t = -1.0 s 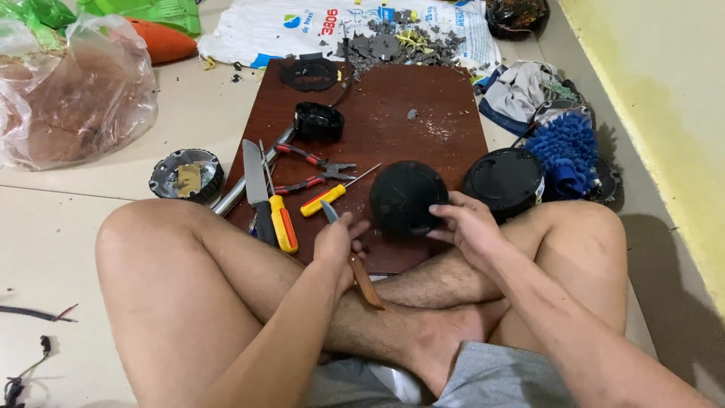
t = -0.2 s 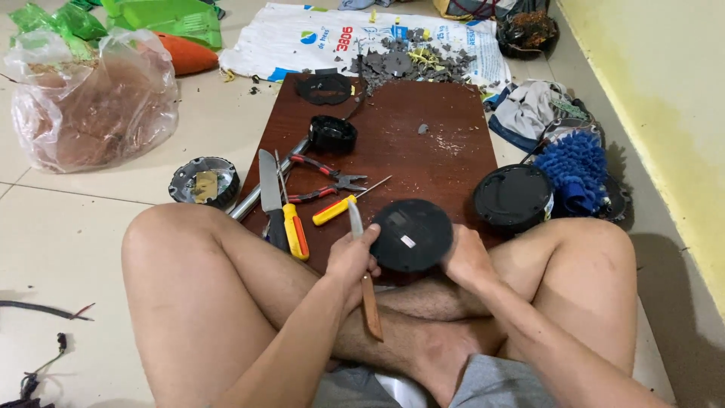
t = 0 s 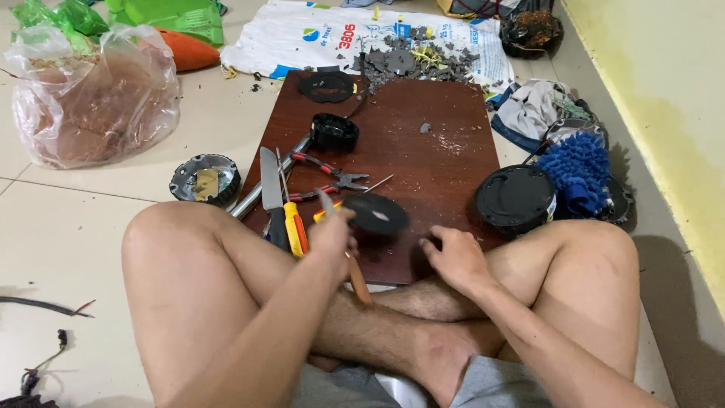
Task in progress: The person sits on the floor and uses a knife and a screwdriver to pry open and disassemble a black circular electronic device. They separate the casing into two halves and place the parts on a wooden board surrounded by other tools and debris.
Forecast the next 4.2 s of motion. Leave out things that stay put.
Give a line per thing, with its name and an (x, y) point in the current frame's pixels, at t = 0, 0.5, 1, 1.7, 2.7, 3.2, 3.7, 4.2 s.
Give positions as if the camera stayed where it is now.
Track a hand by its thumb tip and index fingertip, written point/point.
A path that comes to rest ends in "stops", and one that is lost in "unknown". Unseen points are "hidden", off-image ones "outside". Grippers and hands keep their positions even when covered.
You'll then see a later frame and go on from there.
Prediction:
flat black disc cover: (375, 214) (194, 167) (150, 170) stops
small knife with wooden handle: (347, 252) (289, 195) (328, 237) (334, 234) (315, 192) stops
round black device casing: (515, 198) (515, 198) (511, 186) (440, 198) (460, 218) stops
left hand: (352, 211)/(346, 220) (266, 163)/(268, 177) (343, 217)/(341, 215) (345, 220)/(340, 208) (342, 213)/(341, 205) (336, 232)/(329, 219) (321, 205)/(306, 202) (296, 221)/(272, 214)
right hand: (422, 242)/(424, 239) (472, 207)/(468, 224) (505, 186)/(511, 218) (456, 194)/(473, 189) (445, 189)/(472, 187) (456, 193)/(472, 183) stops

